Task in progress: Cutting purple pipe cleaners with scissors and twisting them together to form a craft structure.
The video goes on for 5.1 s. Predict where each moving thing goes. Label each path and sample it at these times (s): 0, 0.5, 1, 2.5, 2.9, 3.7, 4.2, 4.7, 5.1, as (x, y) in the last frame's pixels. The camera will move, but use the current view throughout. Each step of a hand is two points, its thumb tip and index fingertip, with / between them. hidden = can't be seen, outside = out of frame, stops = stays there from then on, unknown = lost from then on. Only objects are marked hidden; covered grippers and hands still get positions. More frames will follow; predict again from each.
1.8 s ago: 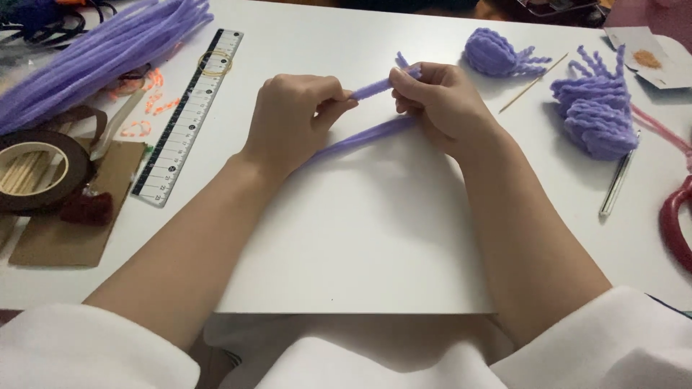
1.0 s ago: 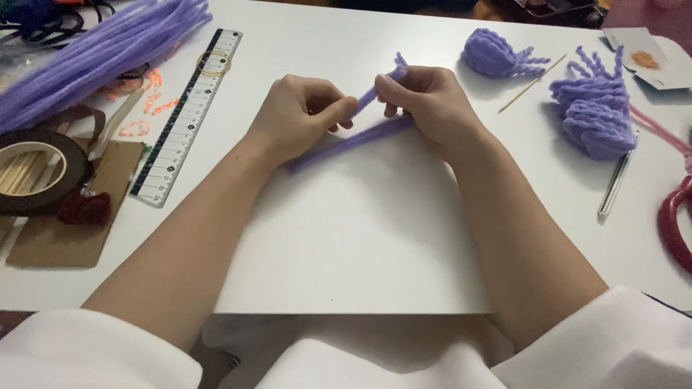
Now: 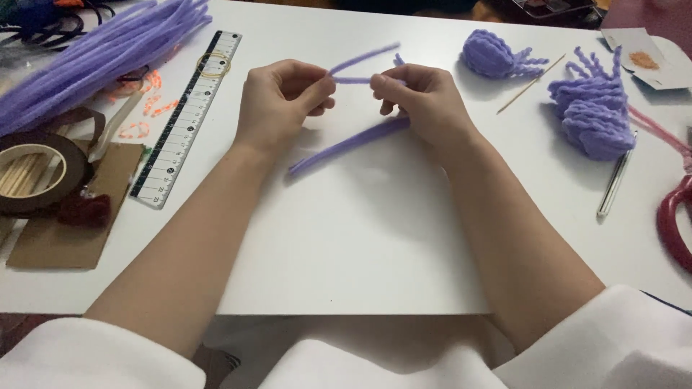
short purple pipe cleaner: (339, 75) (343, 77) (350, 75) (340, 84) (343, 79) (349, 82) (346, 83) (337, 99) (314, 89)
left hand: (336, 79)/(332, 80) (331, 82)/(331, 83) (344, 83)/(339, 75) (336, 82)/(331, 73) (338, 84)/(332, 77) (331, 80)/(330, 86) (330, 66)/(334, 87) (331, 83)/(335, 97) (306, 69)/(310, 86)
right hand: (372, 81)/(373, 90) (372, 83)/(375, 96) (378, 78)/(380, 92) (365, 92)/(369, 103) (371, 89)/(373, 102) (371, 86)/(374, 101) (371, 86)/(375, 96) (359, 104)/(362, 104) (382, 73)/(386, 69)

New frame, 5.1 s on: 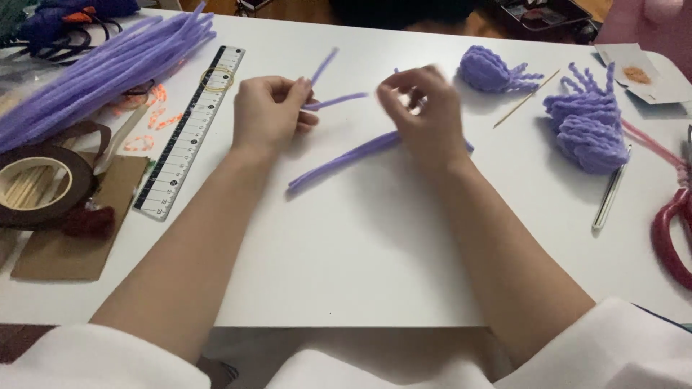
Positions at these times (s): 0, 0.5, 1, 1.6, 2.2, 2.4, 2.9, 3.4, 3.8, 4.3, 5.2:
short purple pipe cleaner: (316, 102) (317, 89) (300, 74) stops
short purple pipe cleaner: (468, 146) (417, 103) (338, 98) (308, 82) (356, 77) (361, 77) (370, 80) (361, 93) (352, 102) (349, 122) (336, 155)
left hand: (308, 83)/(311, 98) (302, 66)/(305, 63) (317, 72)/(319, 68) (273, 61)/(248, 51) (296, 66)/(299, 68) (297, 65)/(298, 68) (311, 69)/(313, 73) (313, 71)/(305, 66) (313, 72)/(318, 72) (316, 77)/(321, 81) (346, 101)/(349, 115)
right hand: (382, 87)/(385, 83) (432, 114)/(427, 93) (366, 109)/(343, 100) (375, 88)/(373, 91) (429, 78)/(428, 64) (432, 73)/(440, 68) (438, 71)/(436, 72) (411, 71)/(415, 59) (400, 71)/(397, 62) (390, 81)/(388, 72) (348, 111)/(348, 101)

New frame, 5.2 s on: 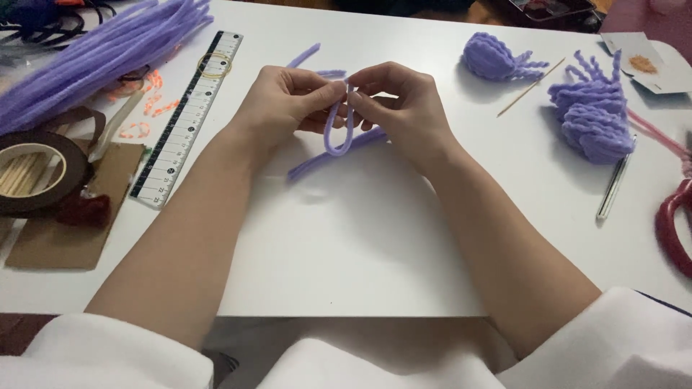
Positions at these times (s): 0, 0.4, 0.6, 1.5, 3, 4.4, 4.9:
short purple pipe cleaner: (337, 140) (340, 140) (337, 140) (327, 123) (326, 112) (350, 85) (353, 81)
left hand: (348, 87)/(350, 101) (350, 83)/(353, 101) (349, 83)/(351, 101) (344, 78)/(342, 92) (352, 86)/(354, 95) (344, 83)/(345, 87) (342, 83)/(339, 89)
right hand: (349, 97)/(350, 87) (351, 92)/(352, 82) (351, 91)/(353, 83) (351, 83)/(349, 85) (366, 83)/(365, 90) (376, 76)/(373, 81) (379, 71)/(378, 79)

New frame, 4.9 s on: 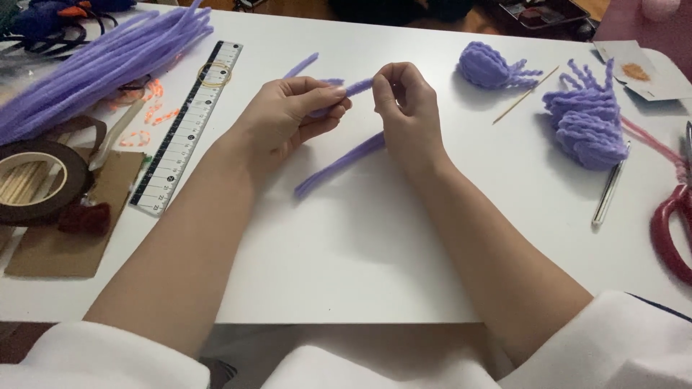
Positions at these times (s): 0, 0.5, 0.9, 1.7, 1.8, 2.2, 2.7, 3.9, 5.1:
left hand: (343, 92)/(339, 98) (343, 91)/(341, 96) (348, 92)/(343, 100) (342, 93)/(345, 98) (339, 89)/(342, 88) (357, 112)/(344, 95) (356, 106)/(346, 87) (349, 95)/(342, 84) (343, 96)/(344, 87)
right hand: (378, 80)/(377, 88) (379, 80)/(377, 90) (381, 84)/(379, 94) (360, 87)/(364, 97) (364, 84)/(366, 95) (381, 77)/(382, 94) (387, 81)/(387, 96) (384, 80)/(384, 94) (391, 77)/(386, 83)

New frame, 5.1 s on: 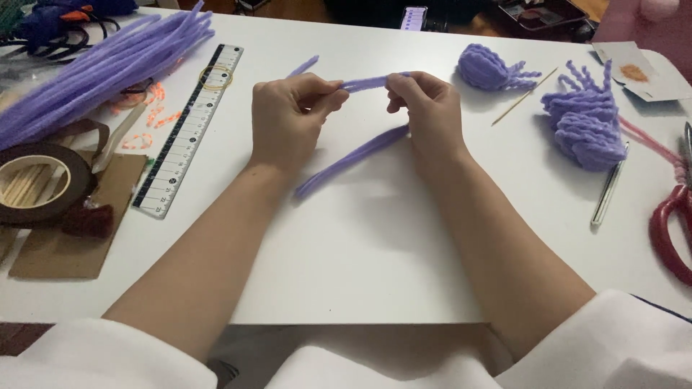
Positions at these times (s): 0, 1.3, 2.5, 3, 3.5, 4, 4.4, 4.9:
left hand: (343, 97)/(343, 89) (348, 102)/(345, 114) (346, 89)/(338, 83) (343, 85)/(339, 84) (345, 90)/(339, 76) (344, 86)/(344, 86) (341, 80)/(340, 89) (346, 90)/(349, 98)
right hand: (390, 78)/(385, 84) (379, 83)/(383, 96) (383, 84)/(386, 92) (387, 87)/(390, 97) (386, 87)/(387, 94) (388, 86)/(392, 98) (389, 85)/(395, 98) (382, 94)/(387, 105)

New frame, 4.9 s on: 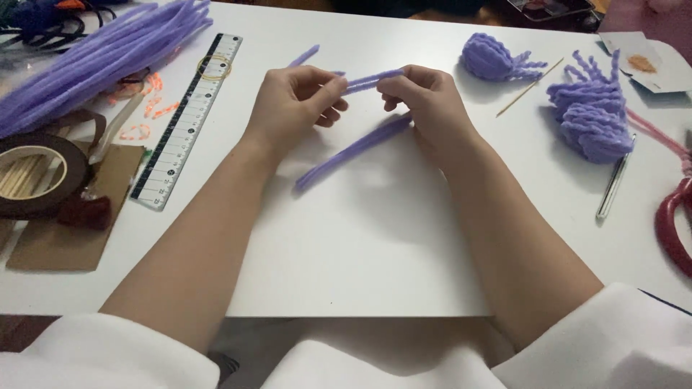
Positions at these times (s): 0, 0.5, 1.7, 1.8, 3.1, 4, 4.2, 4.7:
short purple pipe cleaner: (360, 84) (340, 82) (353, 72) (355, 72) (334, 79) (342, 69) (345, 70) (342, 64)
left hand: (344, 81)/(347, 90) (328, 68)/(334, 84) (334, 75)/(329, 81) (332, 74)/(329, 82) (321, 60)/(324, 75) (325, 69)/(322, 77) (326, 70)/(325, 78) (337, 72)/(335, 76)
right hand: (380, 85)/(386, 96) (371, 89)/(374, 97) (385, 80)/(385, 90) (386, 80)/(386, 90) (367, 88)/(369, 95) (377, 80)/(379, 90) (382, 79)/(380, 87) (382, 81)/(384, 87)

